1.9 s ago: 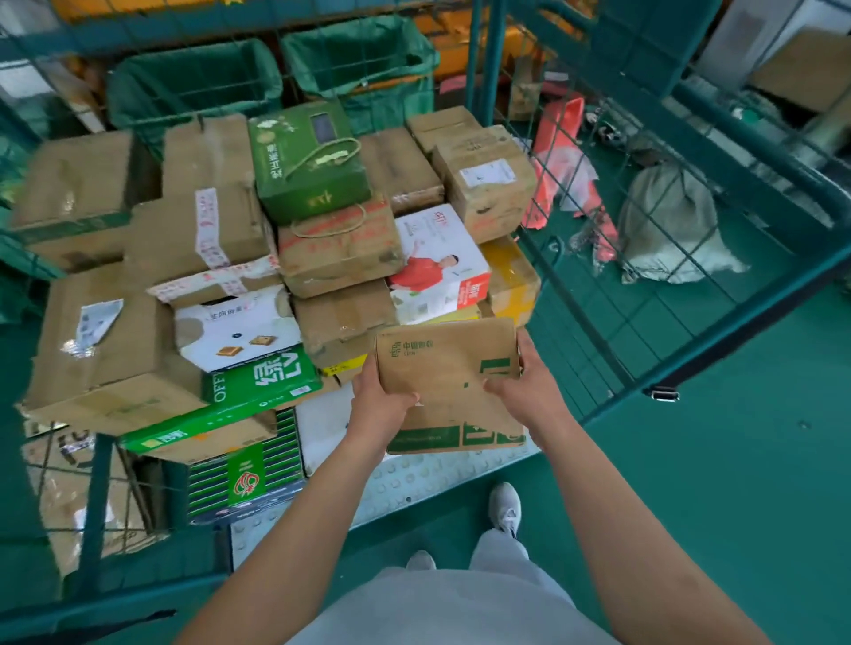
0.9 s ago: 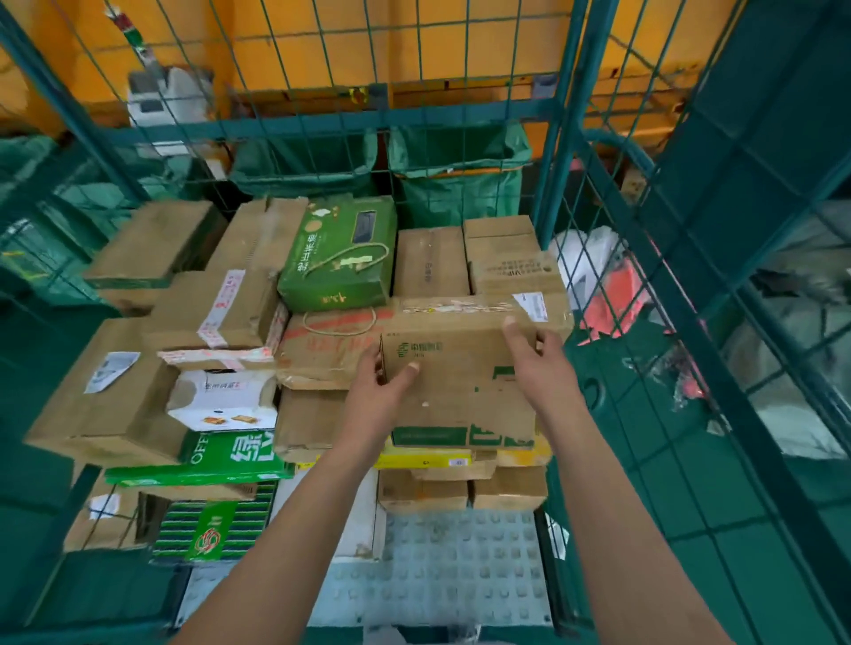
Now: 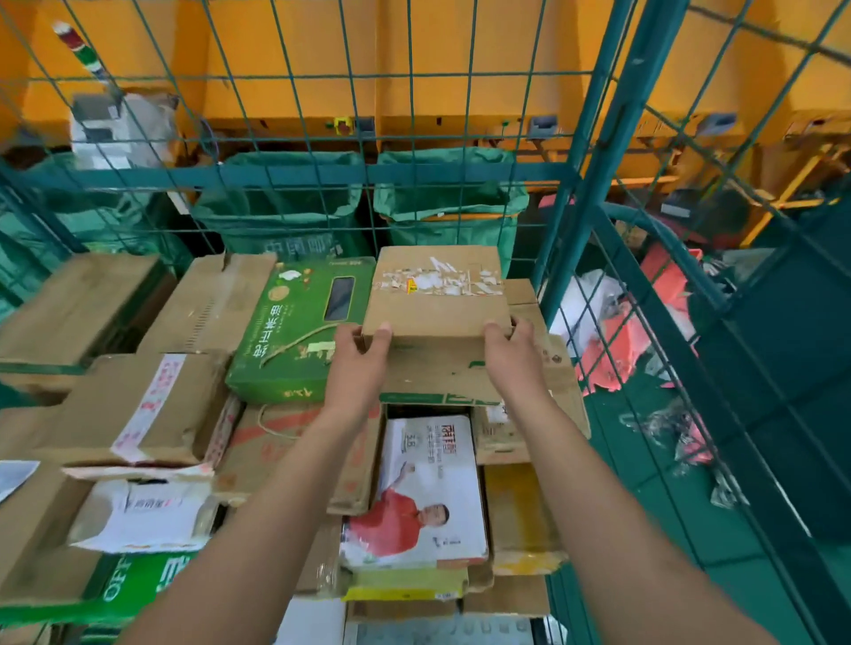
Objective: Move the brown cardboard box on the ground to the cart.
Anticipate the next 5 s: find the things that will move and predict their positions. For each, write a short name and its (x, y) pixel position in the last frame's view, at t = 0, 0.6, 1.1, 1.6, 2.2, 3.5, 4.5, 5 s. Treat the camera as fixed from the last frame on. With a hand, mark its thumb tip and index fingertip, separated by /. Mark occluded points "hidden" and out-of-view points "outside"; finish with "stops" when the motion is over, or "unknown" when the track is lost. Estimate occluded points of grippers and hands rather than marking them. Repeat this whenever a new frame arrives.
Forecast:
brown cardboard box with green print: (437, 319) (411, 287) (413, 280) (416, 286) (416, 286) hidden hidden hidden
left hand: (384, 323)/(368, 328) (369, 300)/(365, 279) (384, 309)/(373, 276) (374, 347)/(353, 317) (256, 595)/(254, 572) unknown
right hand: (496, 322)/(509, 312) (444, 270)/(460, 263) (451, 273)/(464, 278) (450, 320)/(455, 339) (323, 526)/(302, 557) unknown

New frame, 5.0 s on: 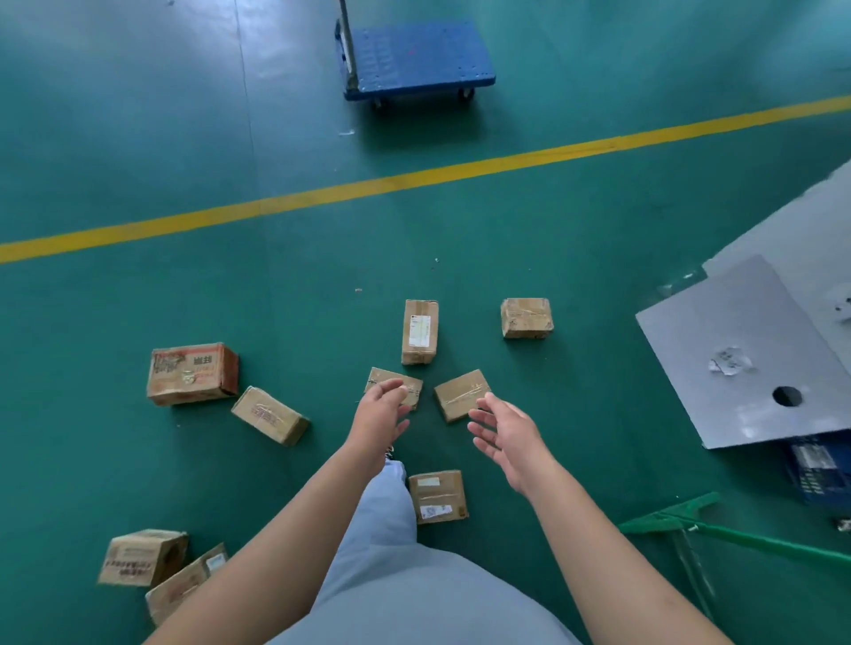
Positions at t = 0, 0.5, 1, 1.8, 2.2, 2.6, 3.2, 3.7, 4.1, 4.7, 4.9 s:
long brown cardboard box with white label: (420, 331) (420, 331) (420, 331) (423, 324) (418, 338) (377, 312) (367, 358) outside outside outside hidden
left hand: (403, 390)/(406, 385) (380, 296)/(381, 297) (415, 325)/(416, 325) (411, 347)/(411, 347) (405, 315)/(396, 324) (355, 295)/(344, 303) (360, 344)/(323, 368) outside outside unknown
right hand: (487, 399)/(474, 408) (426, 300)/(418, 310) (449, 324)/(446, 333) (429, 346)/(432, 348) (422, 316)/(430, 320) (378, 292)/(393, 292) (378, 331)/(381, 318) (303, 643)/(289, 577) outside unknown

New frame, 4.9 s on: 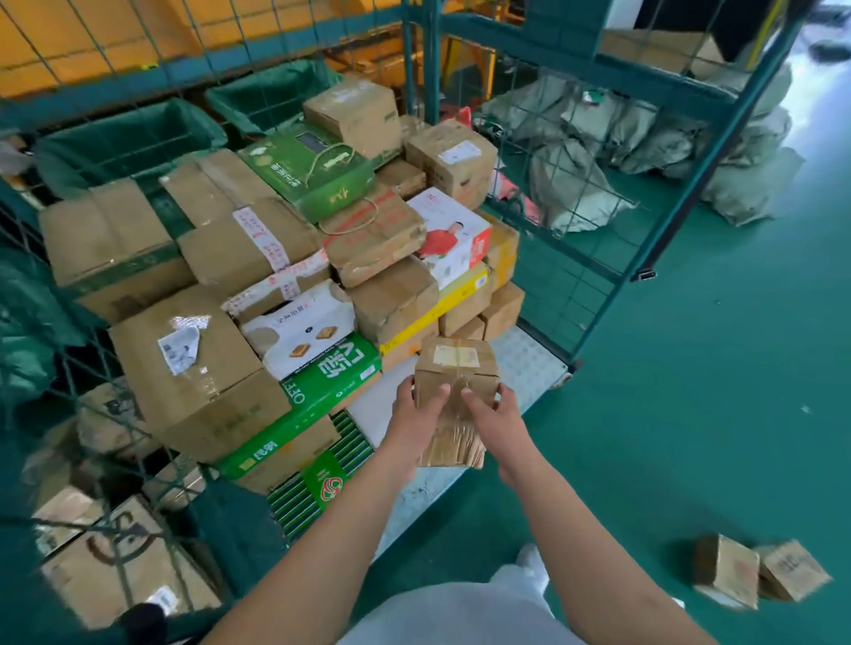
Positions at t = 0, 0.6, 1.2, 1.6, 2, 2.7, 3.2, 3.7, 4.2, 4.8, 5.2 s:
long brown cardboard box with white label: (455, 398) (539, 266) (507, 189) (466, 153) (469, 106) (426, 60) (418, 93) (418, 102) (418, 102) (418, 102) hidden
left hand: (444, 384)/(420, 374) (548, 237)/(509, 254) (517, 169)/(496, 161) (473, 126)/(447, 121) (479, 108)/(476, 74) (455, 50)/(450, 30) (447, 97)/(438, 81) (453, 95)/(439, 84) (481, 131)/(478, 123) (634, 190)/(626, 188) (808, 273)/(798, 270)
right hand: (466, 390)/(484, 384) (558, 250)/(565, 249) (524, 163)/(524, 166) (476, 114)/(481, 112) (498, 72)/(508, 98) (462, 51)/(458, 69) (447, 75)/(437, 85) (458, 73)/(447, 99) (490, 100)/(477, 123) (650, 167)/(638, 179) (838, 261)/(808, 271)

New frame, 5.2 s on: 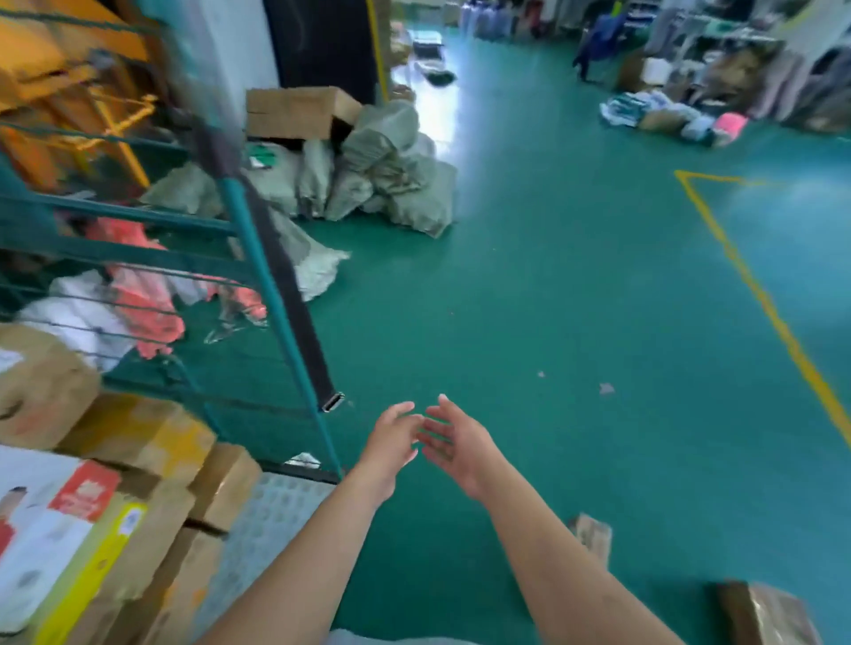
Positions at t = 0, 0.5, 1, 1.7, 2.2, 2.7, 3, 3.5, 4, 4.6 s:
brown fruit carton with red print: (771, 616) (771, 616) (771, 616) (771, 616) (771, 616) (771, 616) (771, 616) outside outside outside
left hand: (422, 424)/(420, 409) (630, 501)/(628, 490) (758, 528)/(755, 528) (850, 519)/(849, 523) outside outside outside (784, 608)/(772, 595) (804, 614)/(791, 603) outside
right hand: (437, 404)/(423, 417) (677, 521)/(651, 522) (812, 614)/(784, 604) outside outside outside outside outside outside outside

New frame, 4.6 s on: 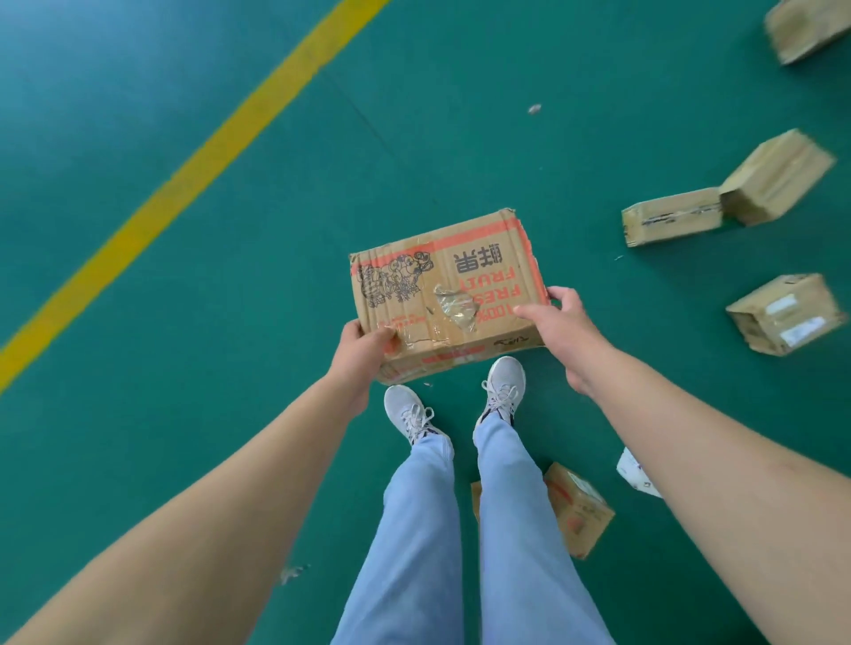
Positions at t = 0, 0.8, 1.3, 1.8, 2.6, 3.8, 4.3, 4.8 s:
brown fruit carton with red print: (448, 295) outside outside outside hidden outside outside hidden
left hand: (389, 332)/(379, 326) outside/(821, 408) unknown
right hand: (518, 303)/(541, 289) outside outside unknown

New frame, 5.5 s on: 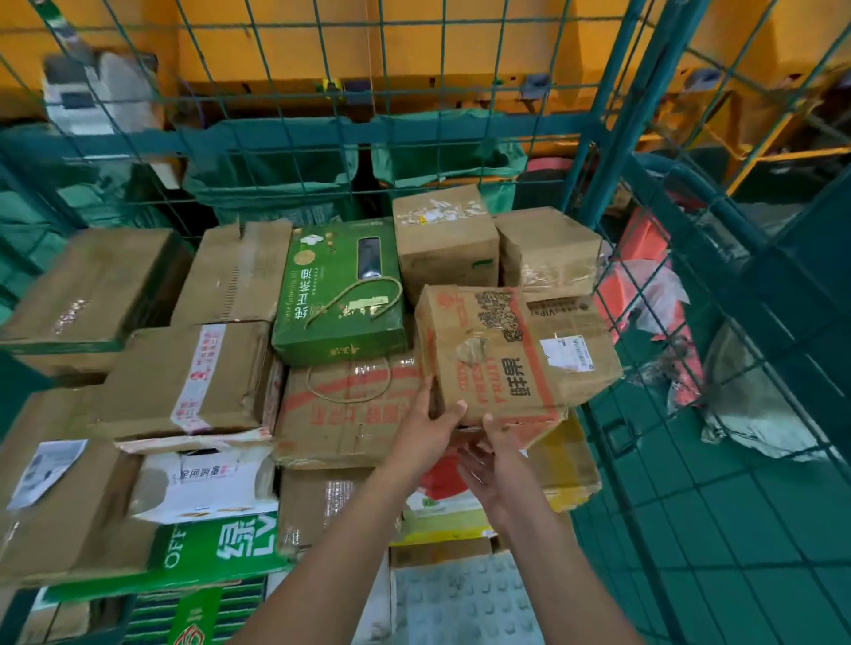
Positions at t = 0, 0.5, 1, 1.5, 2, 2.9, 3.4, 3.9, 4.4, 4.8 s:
brown fruit carton with red print: (487, 359) (494, 365) (495, 379) (472, 314) (252, 337) outside outside outside outside outside
left hand: (464, 399)/(435, 368) (474, 407)/(442, 376) (465, 434)/(441, 395) (420, 379)/(402, 342) (199, 422)/(176, 387) outside outside outside outside outside
right hand: (482, 421)/(472, 426) (489, 427)/(479, 435) (491, 451)/(476, 457) (455, 404)/(447, 400) (242, 445)/(242, 434) outside outside outside outside/(34, 491) outside

